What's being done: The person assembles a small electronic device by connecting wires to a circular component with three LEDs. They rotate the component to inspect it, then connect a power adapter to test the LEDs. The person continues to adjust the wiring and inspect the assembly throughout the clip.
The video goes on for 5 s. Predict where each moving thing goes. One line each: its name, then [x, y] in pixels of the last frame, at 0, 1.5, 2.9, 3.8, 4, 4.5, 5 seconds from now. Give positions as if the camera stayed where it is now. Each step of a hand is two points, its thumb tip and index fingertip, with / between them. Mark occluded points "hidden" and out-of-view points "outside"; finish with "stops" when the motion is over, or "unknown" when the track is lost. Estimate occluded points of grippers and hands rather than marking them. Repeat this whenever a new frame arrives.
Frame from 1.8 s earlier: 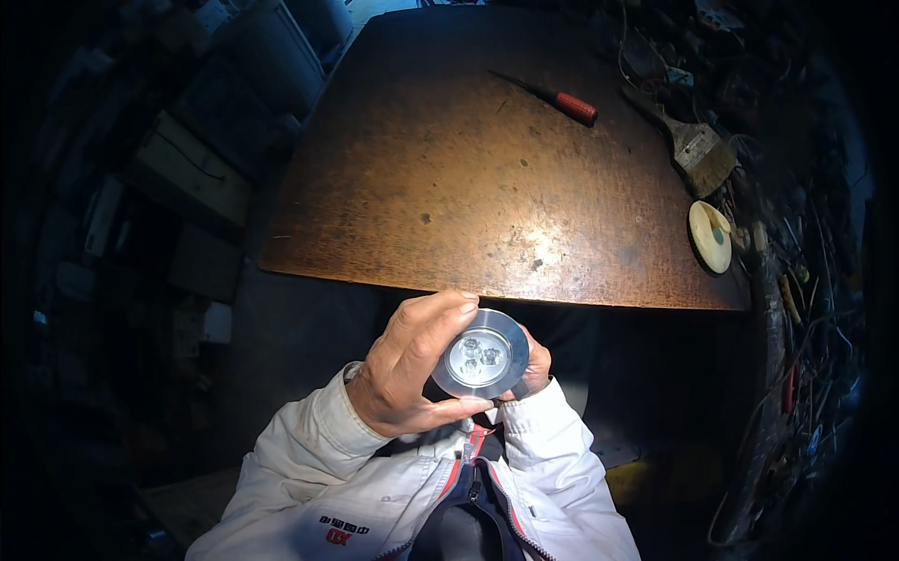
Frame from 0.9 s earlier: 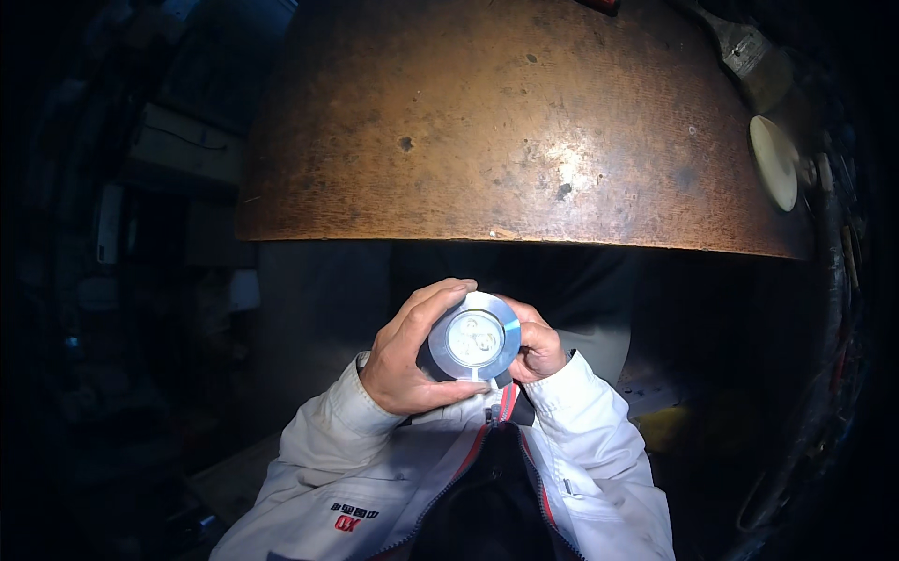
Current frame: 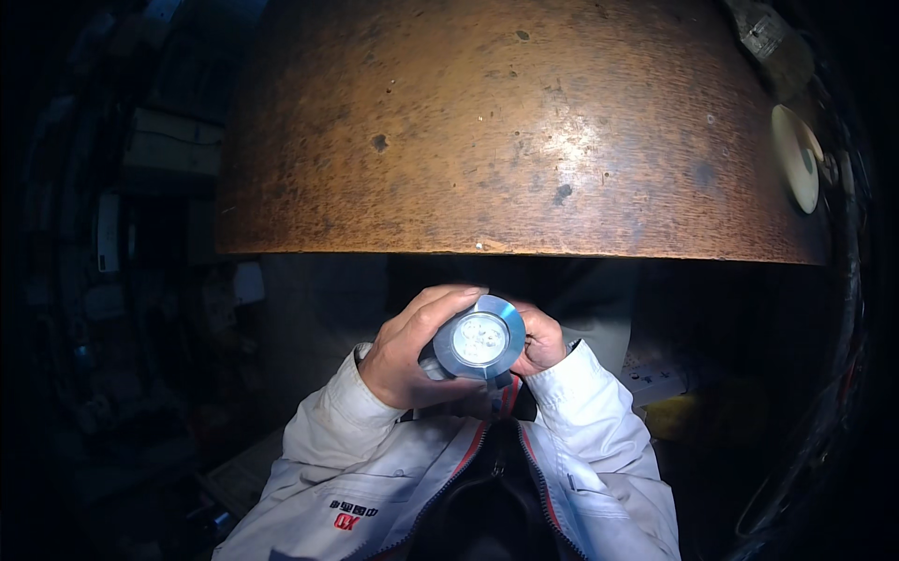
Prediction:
left hand: [481, 379]/[476, 289] [459, 386]/[475, 290] [471, 388]/[468, 278] [489, 376]/[461, 279] [477, 371]/[496, 293] [495, 370]/[466, 281] [491, 370]/[468, 280]
right hand: [505, 320]/[460, 303] [517, 313]/[471, 297] stops

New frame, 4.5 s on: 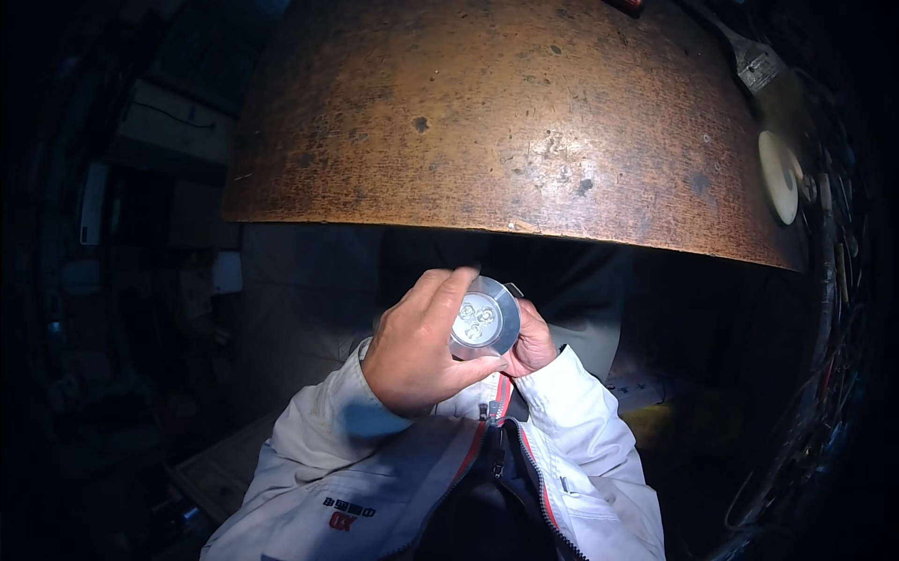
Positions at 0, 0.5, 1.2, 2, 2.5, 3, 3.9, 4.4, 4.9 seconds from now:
round silver LED downlight: [479, 318] [479, 320] [480, 318] [497, 316] [496, 320] [495, 326] [495, 314] [499, 322] [495, 327]
left hand: [493, 360]/[473, 270] [490, 359]/[476, 269] [498, 352]/[482, 271] [504, 357]/[484, 267] [511, 354]/[491, 274] [507, 356]/[501, 281] [507, 338]/[486, 273] [511, 338]/[502, 278] [504, 346]/[504, 282]
right hand: [511, 303]/[465, 292] [510, 304]/[464, 297] [512, 297]/[471, 294] [513, 295]/[477, 286] [503, 308]/[474, 297] [500, 318]/[474, 295] [506, 291]/[463, 294] [503, 295]/[466, 299] [503, 305]/[470, 307]

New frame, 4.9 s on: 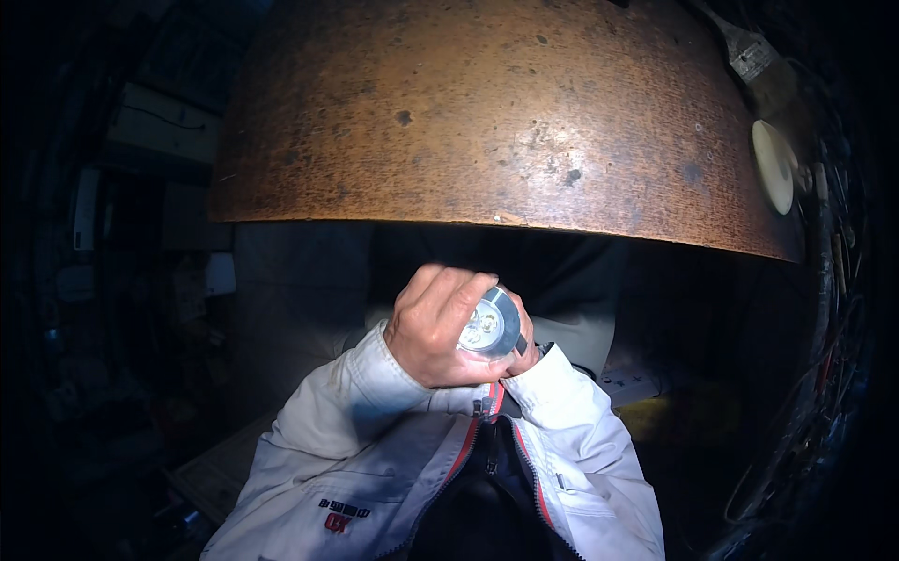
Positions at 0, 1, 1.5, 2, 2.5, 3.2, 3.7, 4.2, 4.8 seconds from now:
round silver LED downlight: [486, 323] [439, 302] [436, 304] [429, 300] [432, 298] [391, 316] [394, 163] [399, 96] [403, 94]
white LED driver box with wires: hidden hidden hidden hidden hidden [504, 343] [522, 315] [631, 236] [657, 95]
left hand: [496, 342]/[493, 277] [386, 289]/[461, 283] [380, 285]/[454, 276] [376, 280]/[445, 275] [375, 273]/[444, 272] [344, 335]/[405, 235] [454, 197]/[359, 75] [444, 143]/[391, 23] [426, 134]/[395, 30]
right hand: [494, 301]/[460, 303] [442, 332]/[469, 284] [435, 331]/[463, 276] [427, 337]/[458, 281] [430, 330]/[459, 273] [470, 349]/[480, 324] [491, 326]/[499, 283] [590, 248]/[619, 184] [650, 98]/[650, 72]

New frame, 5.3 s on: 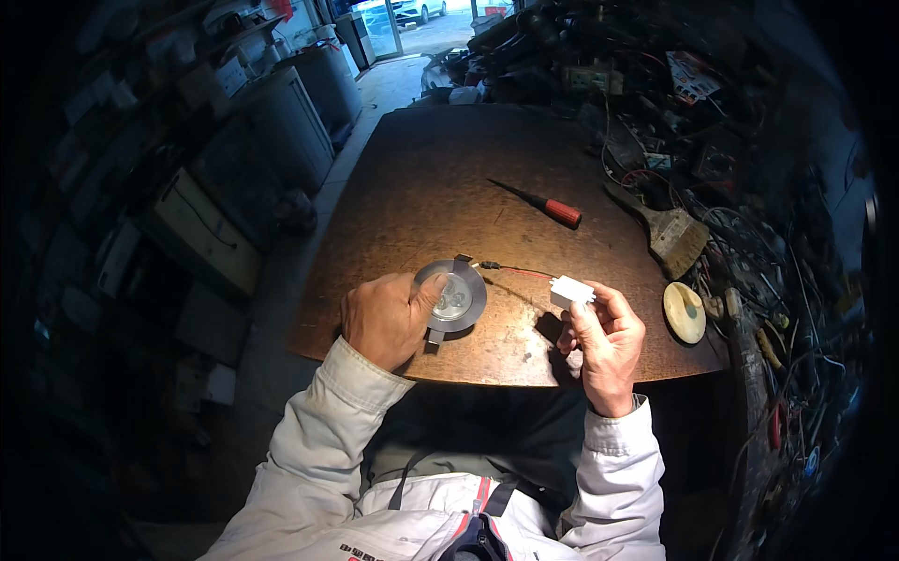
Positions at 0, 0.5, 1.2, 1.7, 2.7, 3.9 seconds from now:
round silver LED downlight: [449, 296] [474, 304] stops
left hand: [447, 280]/[417, 304] [461, 311]/[434, 315] [579, 336]/[600, 293] [599, 345]/[603, 321] [585, 311]/[590, 303] [591, 330]/[591, 318]
right hand: [572, 304]/[576, 283] [570, 307]/[586, 277] [592, 330]/[601, 307] [606, 344]/[617, 321] [612, 311]/[605, 299] [604, 336]/[609, 320]

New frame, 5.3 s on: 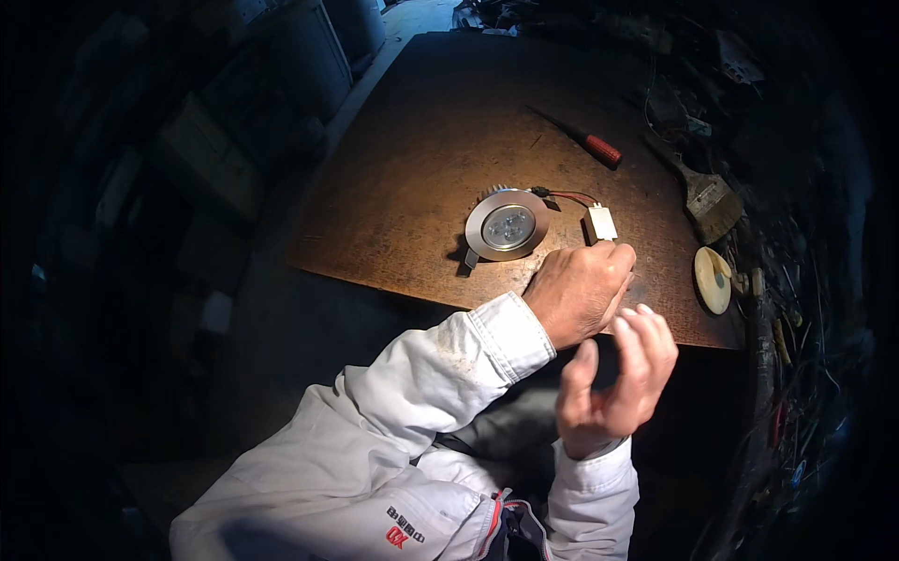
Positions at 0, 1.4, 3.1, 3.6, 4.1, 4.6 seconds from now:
grey power cord with three-hole connector: hidden hidden hidden [733, 311] [664, 336] [663, 327]
left hand: [623, 276]/[616, 267] [578, 272]/[592, 266] [605, 293]/[617, 279] [605, 267]/[611, 261] [608, 287]/[616, 285] [609, 300]/[619, 293]
right hand: [581, 345]/[615, 315] [700, 407]/[717, 402] [840, 299]/[843, 293] [727, 334]/[740, 300] [642, 341]/[656, 330] [628, 306]/[635, 295]

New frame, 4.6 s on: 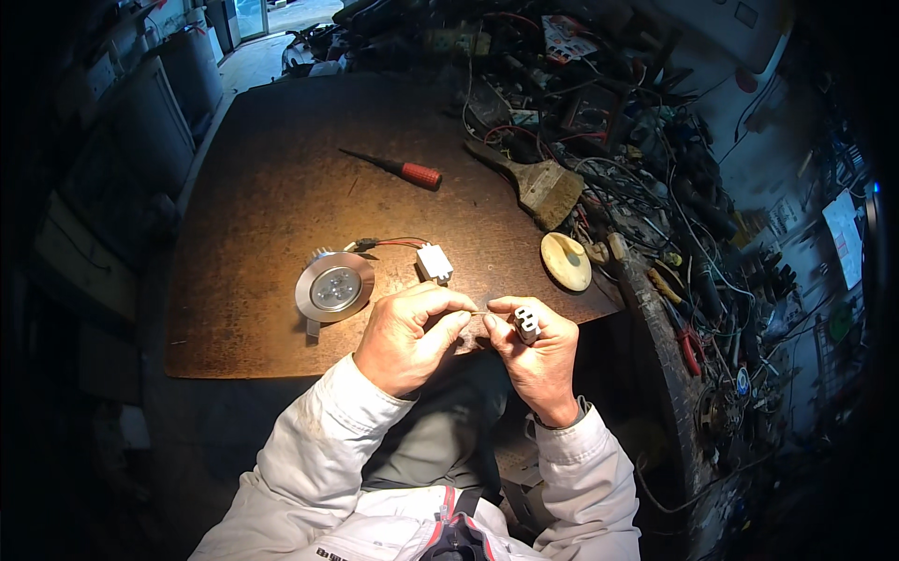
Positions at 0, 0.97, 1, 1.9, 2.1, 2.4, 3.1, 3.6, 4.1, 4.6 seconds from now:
grey power cord with three-hole connector: [525, 325] [512, 329] [509, 329] [507, 333] [511, 333] [505, 332] [519, 322] [518, 320] [522, 329] [513, 335]
left hand: [463, 319]/[471, 309] [442, 303]/[445, 282] [443, 304]/[446, 283] [446, 303]/[445, 287] [445, 303]/[445, 287] [444, 301]/[443, 286] [452, 316]/[459, 298] [454, 308]/[459, 303] stops
right hand: [482, 318]/[487, 306] [462, 332]/[476, 306] [460, 331]/[473, 307] [469, 327]/[475, 325] [472, 330]/[479, 327] [464, 328]/[473, 318] [481, 321]/[484, 325] [481, 316]/[481, 314] [486, 323]/[490, 306] [486, 329]/[485, 312]

